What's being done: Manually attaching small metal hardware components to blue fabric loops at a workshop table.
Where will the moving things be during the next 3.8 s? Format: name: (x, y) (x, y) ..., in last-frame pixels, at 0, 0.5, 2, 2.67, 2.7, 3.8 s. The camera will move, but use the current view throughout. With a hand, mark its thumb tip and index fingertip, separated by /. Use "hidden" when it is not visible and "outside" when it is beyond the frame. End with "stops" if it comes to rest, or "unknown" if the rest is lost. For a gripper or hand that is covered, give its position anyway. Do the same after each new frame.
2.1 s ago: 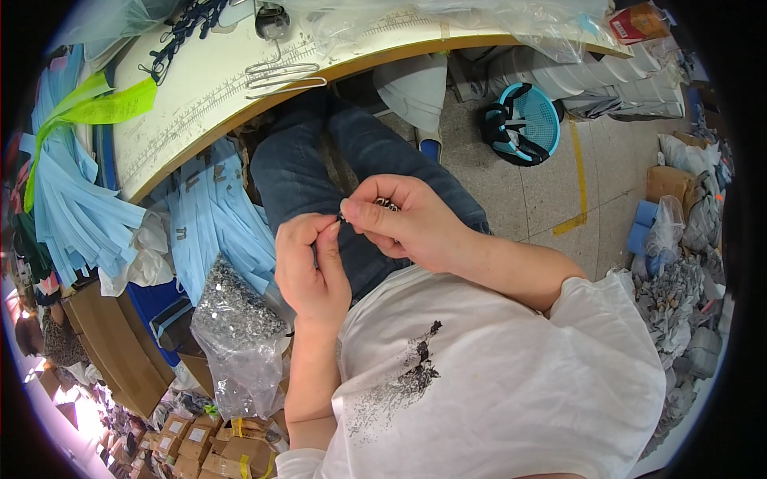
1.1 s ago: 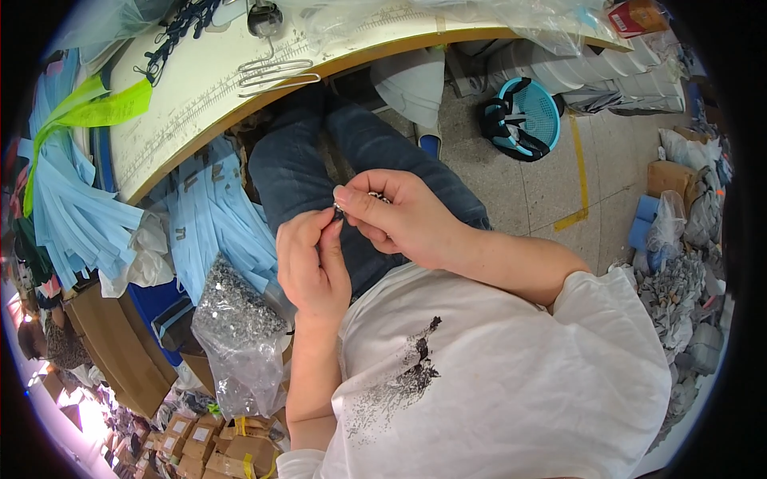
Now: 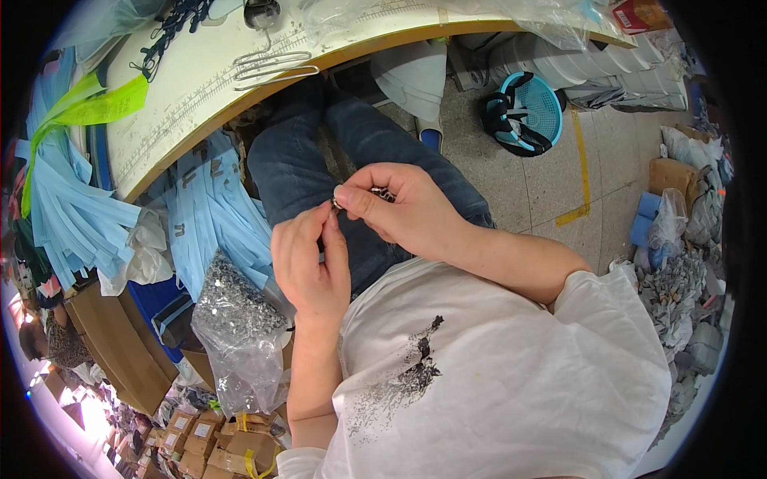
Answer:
right hand: (342, 196)/(340, 204) (343, 204)/(335, 204) (352, 201)/(347, 199) stops

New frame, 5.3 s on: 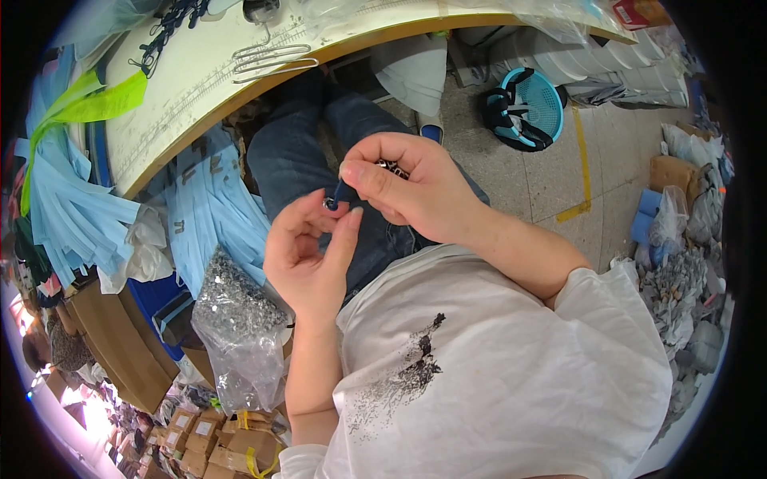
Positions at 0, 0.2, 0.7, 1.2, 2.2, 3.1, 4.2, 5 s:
handful of small metal caps: (392, 169) (390, 170) (381, 166) (406, 189) hidden (425, 220) (381, 206) (382, 198)
navy fabric loop: (336, 193) (332, 195) (328, 204) (290, 165) hidden hidden hidden hidden
navy fabric loop: hidden hidden hidden hidden (152, 71) (299, 212) (334, 228) (338, 223)
left hand: (350, 218)/(323, 194) (339, 216)/(318, 199) (332, 229)/(315, 217) (292, 166)/(268, 145) (156, 81)/(149, 83) (290, 221)/(285, 203) (331, 238)/(312, 222) (344, 229)/(326, 217)
right hand: (351, 172)/(345, 183) (348, 172)/(343, 180) (349, 166)/(344, 183) (364, 146)/(360, 173) (368, 182)/(357, 206) (380, 185)/(355, 213) (345, 210)/(357, 224) (342, 203)/(345, 217)

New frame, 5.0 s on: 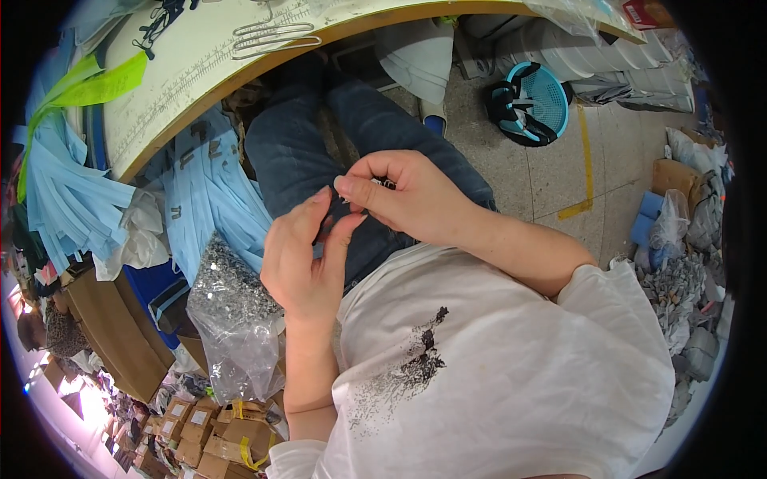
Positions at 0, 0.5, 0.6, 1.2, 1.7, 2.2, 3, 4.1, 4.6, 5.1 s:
handful of small metal caps: (383, 183) (381, 187) (384, 187) (392, 174) (390, 178) (389, 183) hidden (394, 209) (396, 179) (398, 174)
navy fabric loop: (337, 207) (334, 205) (328, 214) (347, 200) (348, 200) (338, 199) (348, 196) hidden hidden hidden
navy fabric loop: hidden hidden hidden hidden hidden hidden hidden (99, 43) (101, 74) (296, 203)
left hand: (343, 214)/(325, 201) (331, 215)/(326, 204) (337, 216)/(331, 204) (344, 226)/(329, 209) (345, 215)/(340, 197) (338, 215)/(329, 200) (334, 234)/(332, 215) (110, 44)/(112, 48) (118, 76)/(119, 74) (293, 222)/(297, 206)
right hand: (342, 187)/(345, 201) (345, 201)/(342, 199) (347, 202)/(343, 198) (349, 177)/(350, 187) unknown

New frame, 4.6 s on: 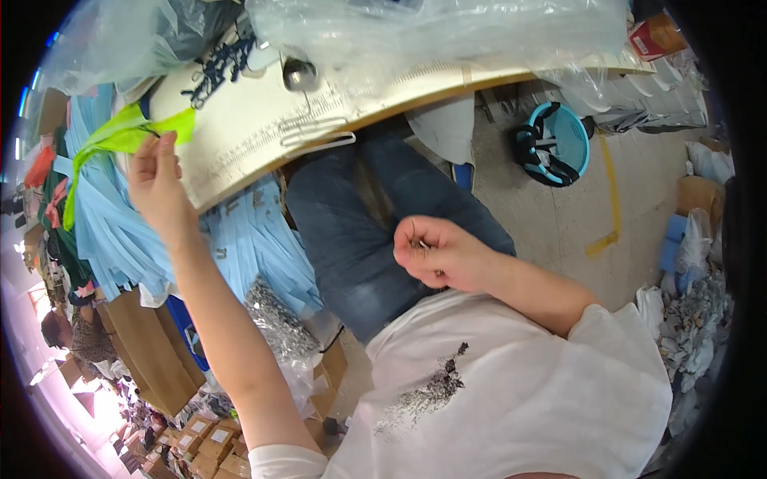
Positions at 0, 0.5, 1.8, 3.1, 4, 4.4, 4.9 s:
handful of small metal caps: (421, 245) (421, 246) (414, 253) (419, 244) hidden hidden (438, 239)
navy fabric loop: (150, 131) (336, 267) (389, 273) (378, 257) (401, 255) stops
left hand: (167, 136)/(167, 130) (334, 283)/(337, 269) (382, 279)/(384, 274) (375, 268)/(368, 264) (396, 269)/(386, 258) (404, 276)/(390, 257) (397, 268)/(392, 260)
right hand: (403, 255)/(397, 258) (405, 252)/(397, 262) (400, 257)/(397, 262) (386, 246)/(376, 251) (409, 224)/(406, 235) (409, 224)/(406, 234) (409, 240)/(410, 241)

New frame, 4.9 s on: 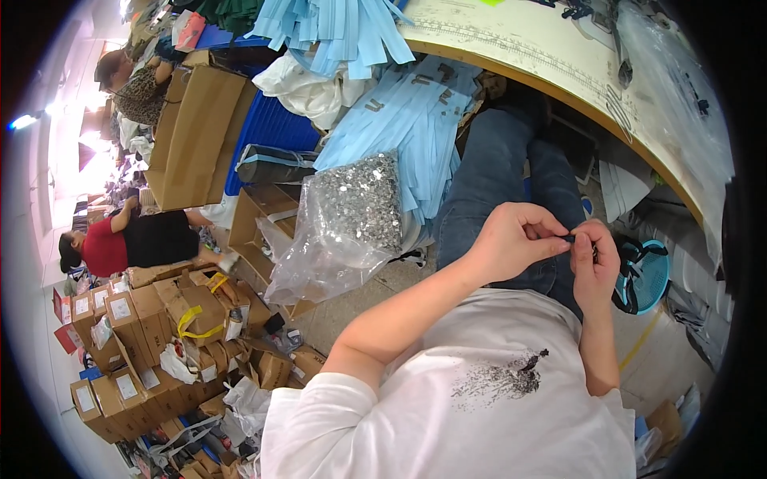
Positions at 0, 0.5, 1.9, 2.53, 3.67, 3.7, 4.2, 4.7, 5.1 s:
navy fabric loop: hidden hidden hidden hidden (536, 3) (540, 29) (557, 214) (565, 229) (572, 228)
left hand: (562, 246)/(560, 238) (561, 240)/(562, 233) (554, 240)/(562, 221) unknown
right hand: (580, 235)/(574, 237) (573, 237)/(574, 233) (588, 222)/(580, 223) (591, 230)/(582, 227) (591, 225)/(567, 219) (592, 226)/(569, 219) (589, 234)/(573, 234) (578, 244)/(577, 237) (582, 242)/(581, 236)

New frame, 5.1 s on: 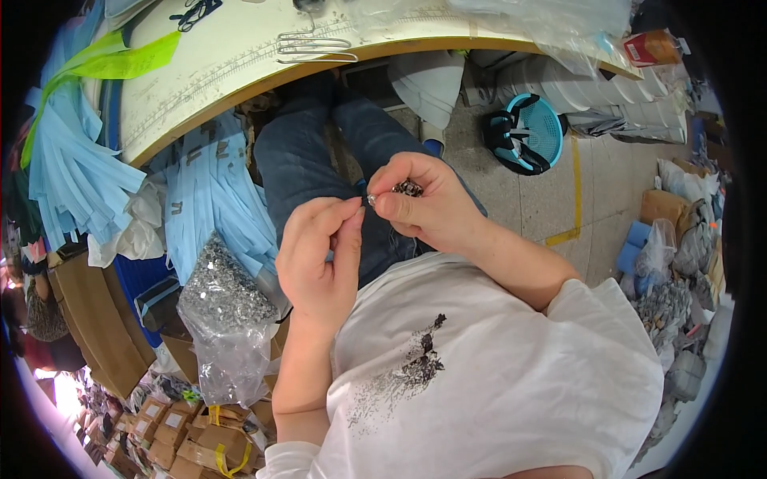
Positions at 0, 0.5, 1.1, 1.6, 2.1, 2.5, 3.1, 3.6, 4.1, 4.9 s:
navy fabric loop: (363, 201) (367, 205) (358, 209) (398, 215) (386, 197) (382, 196) (380, 196) (371, 199) (361, 202) (369, 199)
left hand: (357, 219)/(354, 204) (359, 221)/(355, 210) (354, 218)/(352, 204) (389, 227)/(383, 213) (380, 214)/(373, 200) (376, 214)/(369, 199) (369, 211)/(364, 203) (360, 221)/(355, 205) (356, 218)/(345, 207) (361, 239)/(353, 219)
right hand: (385, 205)/(383, 196) (376, 213)/(373, 202) (371, 197)/(361, 202) (393, 168)/(391, 178) (393, 180)/(388, 185) (390, 180)/(387, 185) (385, 191)/(391, 192) (371, 205)/(370, 201) (376, 189)/(375, 194) (387, 165)/(377, 180)

